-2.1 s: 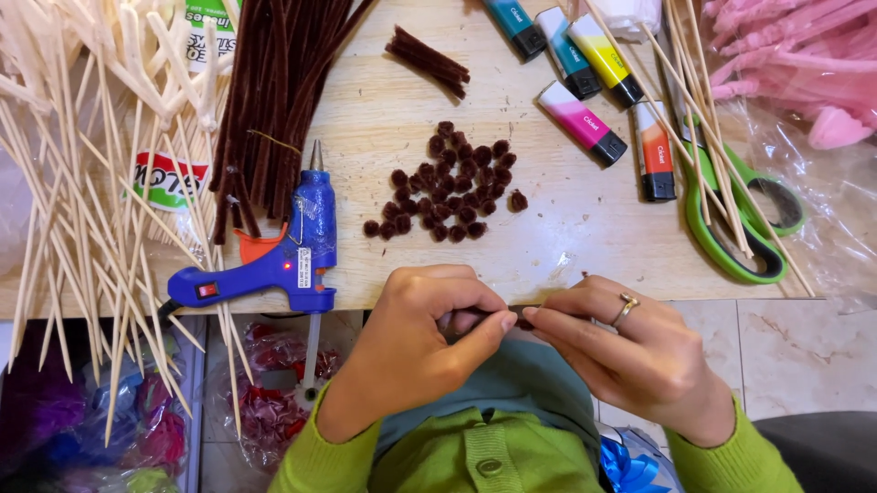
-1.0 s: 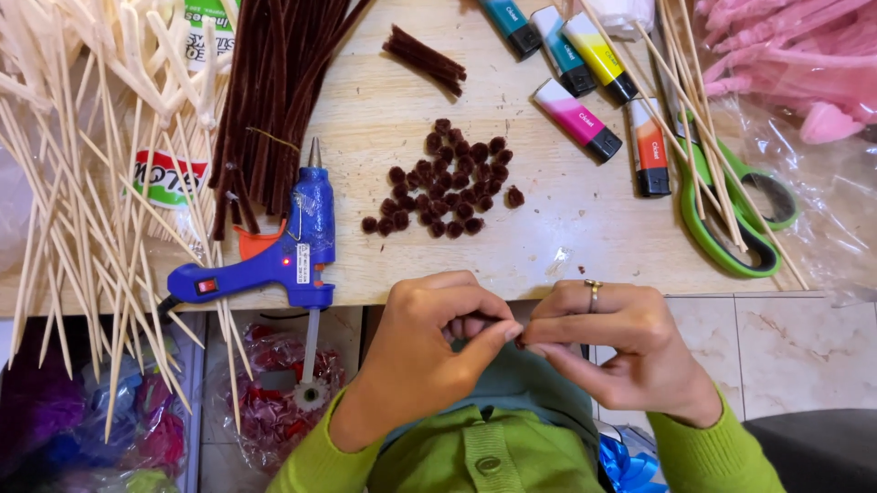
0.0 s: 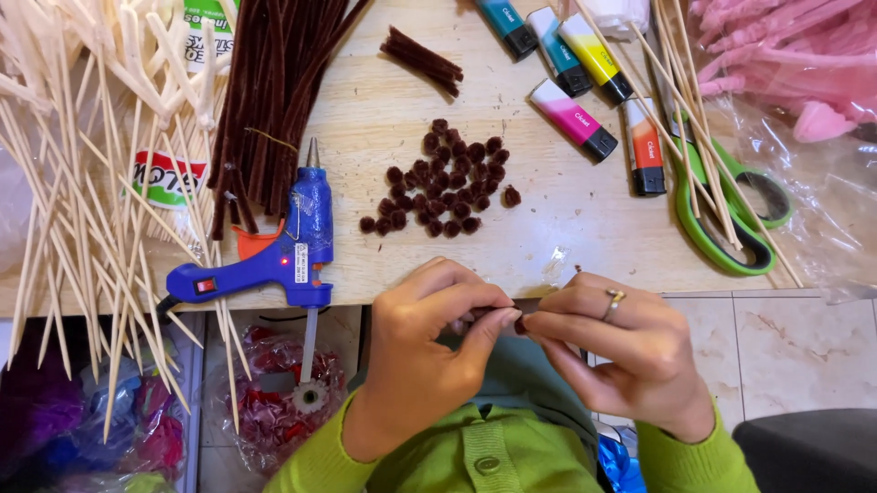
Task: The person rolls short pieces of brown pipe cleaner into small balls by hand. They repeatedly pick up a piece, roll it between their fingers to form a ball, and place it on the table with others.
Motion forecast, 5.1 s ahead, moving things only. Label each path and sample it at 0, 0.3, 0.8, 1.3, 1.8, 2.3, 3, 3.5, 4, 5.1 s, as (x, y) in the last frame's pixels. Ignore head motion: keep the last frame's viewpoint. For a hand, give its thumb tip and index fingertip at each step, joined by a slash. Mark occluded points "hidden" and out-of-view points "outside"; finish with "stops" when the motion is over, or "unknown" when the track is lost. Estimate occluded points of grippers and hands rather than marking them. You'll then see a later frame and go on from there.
short brown pipe cleaner piece: (521, 323) (527, 296) (529, 303) (533, 327) (529, 324) (532, 313) (536, 298) (531, 289) (521, 285) (530, 293)
left hand: (512, 304)/(509, 310) (531, 317)/(536, 307) (510, 313)/(518, 312) (516, 312)/(525, 311) (512, 315)/(522, 313) (519, 302)/(517, 299) (525, 308)/(528, 294) (503, 304)/(519, 285) (504, 291)/(508, 287) (518, 299)/(519, 292)
right hand: (537, 330)/(531, 324) (538, 299)/(538, 299) (531, 321)/(529, 296) (536, 326)/(531, 333) (536, 334)/(533, 314) (538, 317)/(540, 307) (543, 303)/(548, 294) (539, 293)/(549, 284) (532, 292)/(529, 274) (529, 294)/(527, 276)

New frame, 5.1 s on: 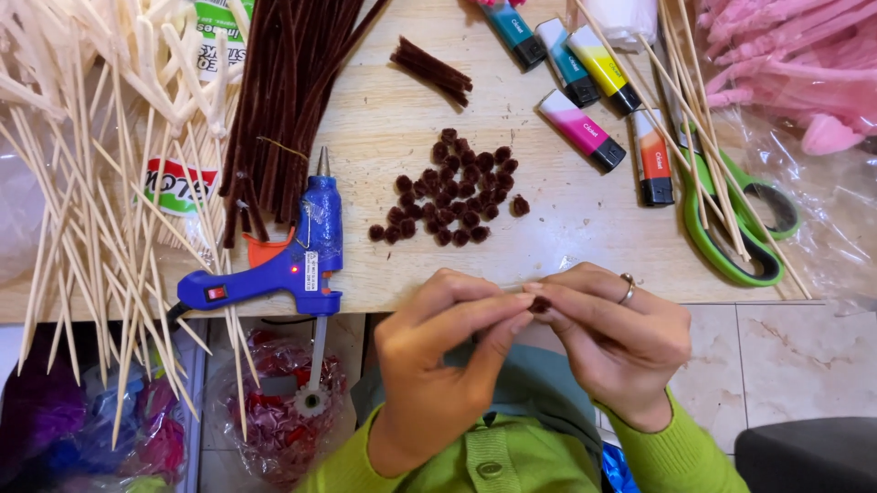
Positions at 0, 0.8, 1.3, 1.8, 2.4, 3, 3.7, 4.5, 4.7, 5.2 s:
short brown pipe cleaner piece: hidden hidden hidden hidden hidden hidden (501, 162) (535, 296) (541, 301) (542, 316)
left hand: (526, 310)/(528, 304) (522, 316)/(524, 302) (522, 303)/(521, 297) (481, 265)/(482, 264) (449, 238)/(435, 215) (440, 237)/(431, 211) (430, 244)/(422, 213) (527, 300)/(534, 296) (538, 311)/(542, 299) (526, 318)/(529, 322)
right hand: (537, 305)/(535, 287) (544, 305)/(542, 301) (527, 304)/(532, 295) (508, 280)/(505, 257) (478, 90)/(467, 88) (468, 91)/(463, 84) (491, 207)/(495, 200) (543, 299)/(552, 292) (555, 302)/(563, 298) (549, 326)/(548, 302)

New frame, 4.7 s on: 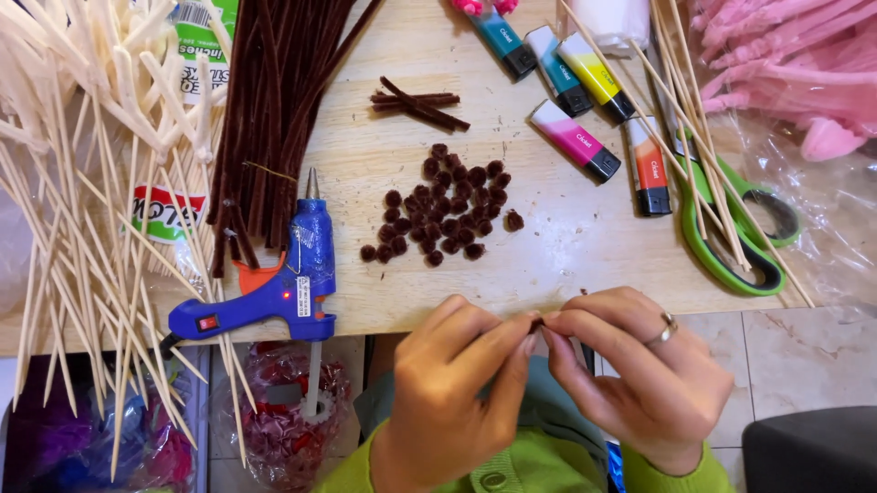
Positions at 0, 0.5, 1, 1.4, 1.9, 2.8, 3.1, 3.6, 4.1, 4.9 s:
short brown pipe cleaner piece: (536, 323) (538, 337) (536, 320) (540, 326) (542, 341) (546, 337) (552, 338) (559, 318) (549, 316) (555, 333)
left hand: (532, 336)/(536, 322) (519, 345)/(523, 346) (518, 327)/(527, 317) (520, 322)/(531, 314) (528, 336)/(536, 335) (530, 339)/(539, 326) (545, 323)/(545, 323) (541, 334)/(547, 324) (524, 325)/(540, 322) (546, 322)/(546, 324)
right hand: (550, 323)/(559, 318) (546, 345)/(544, 320) (558, 324)/(552, 312) (552, 334)/(546, 316) (549, 353)/(552, 337) (537, 337)/(550, 335) (559, 346)/(561, 344) (564, 319)/(577, 312) (553, 323)/(560, 316) (553, 339)/(563, 322)

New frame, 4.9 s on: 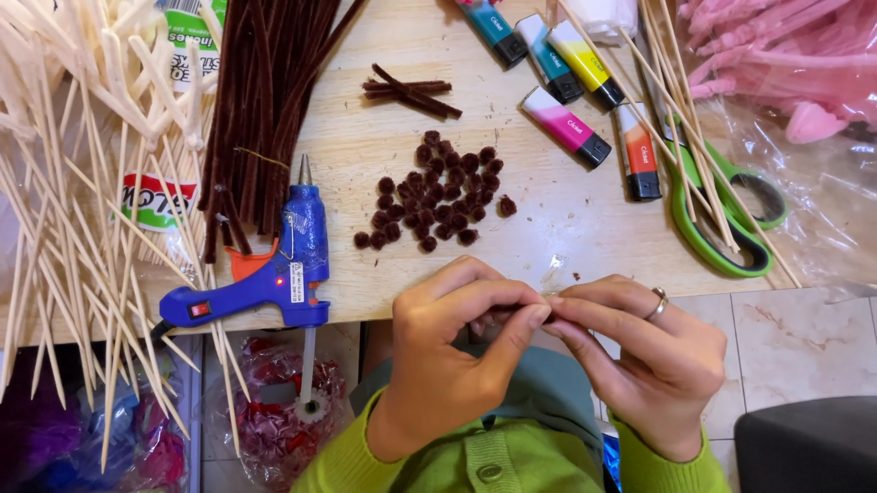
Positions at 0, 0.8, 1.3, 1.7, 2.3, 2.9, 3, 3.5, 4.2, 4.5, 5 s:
short brown pipe cleaner piece: (550, 315) (568, 322) (564, 331) (557, 302) (547, 328) (540, 327) (540, 325) (537, 332) (532, 317) (531, 302) (534, 327)
left hand: (541, 303)/(541, 306) (546, 330)/(549, 325) (546, 323)/(547, 317) (534, 311)/(541, 303) (523, 313)/(533, 315) (521, 320)/(532, 310) (523, 326)/(532, 316) (514, 328)/(522, 326) (518, 319)/(522, 316) (524, 318)/(523, 317) (521, 327)/(519, 333)
right hand: (549, 322)/(557, 306) (578, 326)/(571, 317) (566, 333)/(572, 307) (572, 299)/(577, 290) (555, 338)/(558, 329) (535, 334)/(538, 314) (534, 334)/(537, 320) (536, 344)/(537, 322) (534, 319)/(544, 303) (538, 298)/(541, 289) (541, 339)/(536, 320)

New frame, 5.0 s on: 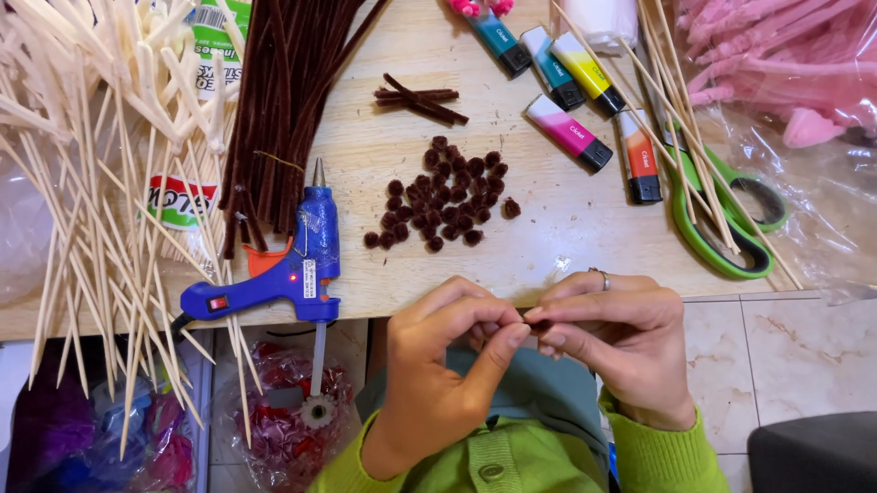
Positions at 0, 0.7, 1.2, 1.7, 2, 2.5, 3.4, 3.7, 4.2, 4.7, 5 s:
short brown pipe cleaner piece: (536, 325) (534, 348) (522, 327) (525, 348) (522, 335) (518, 338) (512, 321) (488, 286) (455, 240) stops
short brown pipe cleaner piece: hidden hidden hidden hidden hidden hidden hidden hidden (436, 69) (471, 233) (476, 249)
small bunch of cut brown pipe cleaners: (418, 99) (418, 99) (418, 99) (418, 99) (418, 99) (418, 99) (418, 99) (418, 99) (430, 94) (484, 114) (484, 114)
left hand: (523, 323)/(521, 329) (525, 340)/(519, 346) (516, 322)/(510, 331) (528, 365)/(518, 349) (535, 348)/(530, 335) (530, 347)/(529, 338) (510, 324)/(520, 315) (455, 262)/(460, 266) (472, 247)/(445, 229) (475, 249)/(468, 221) (483, 252)/(486, 239)
right hand: (543, 337)/(538, 319) (539, 361)/(531, 330) (530, 325)/(527, 319) (537, 348)/(533, 340) (541, 347)/(532, 334) (534, 338)/(522, 328) (531, 322)/(534, 288) (485, 139)/(484, 136) (473, 103)/(483, 104) (521, 252)/(527, 258) (526, 276)/(528, 279)

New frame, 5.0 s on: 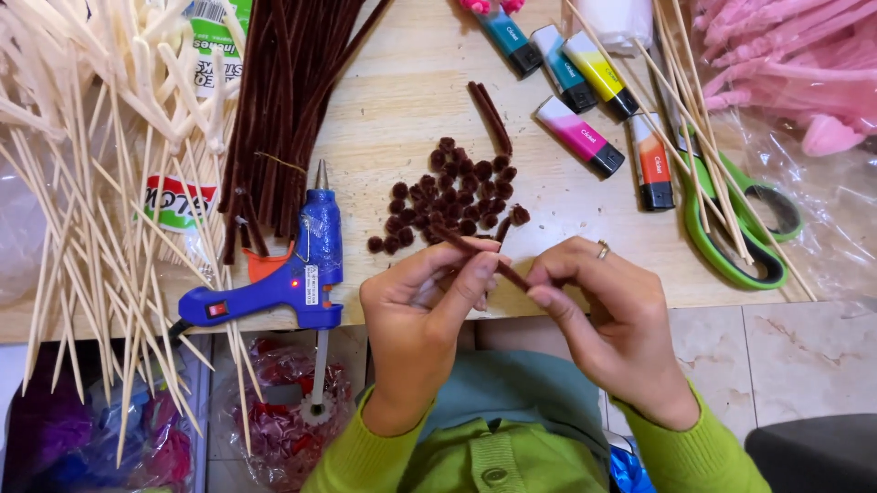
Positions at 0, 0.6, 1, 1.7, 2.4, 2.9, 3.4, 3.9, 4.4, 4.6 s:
short brown pipe cleaner piece: (482, 257) (556, 318) (528, 354) (542, 366) (517, 328) (511, 321) (515, 325) (528, 332) (545, 317) (551, 305)
left hand: (490, 261)/(493, 247) (539, 333)/(535, 333) (533, 352)/(533, 358) (542, 362)/(540, 367) (524, 329)/(528, 332) (500, 318)/(509, 328) (509, 322)/(513, 342) (518, 336)/(514, 343) (534, 315)/(530, 317) (545, 320)/(539, 326)
right hand: (534, 287)/(536, 290) (580, 295)/(570, 300) (583, 380)/(553, 355) (573, 362)/(572, 358) (553, 316)/(569, 300) (552, 330)/(548, 307) (547, 314)/(557, 302) (553, 312)/(545, 311) (562, 320)/(559, 314) (563, 303)/(570, 295)

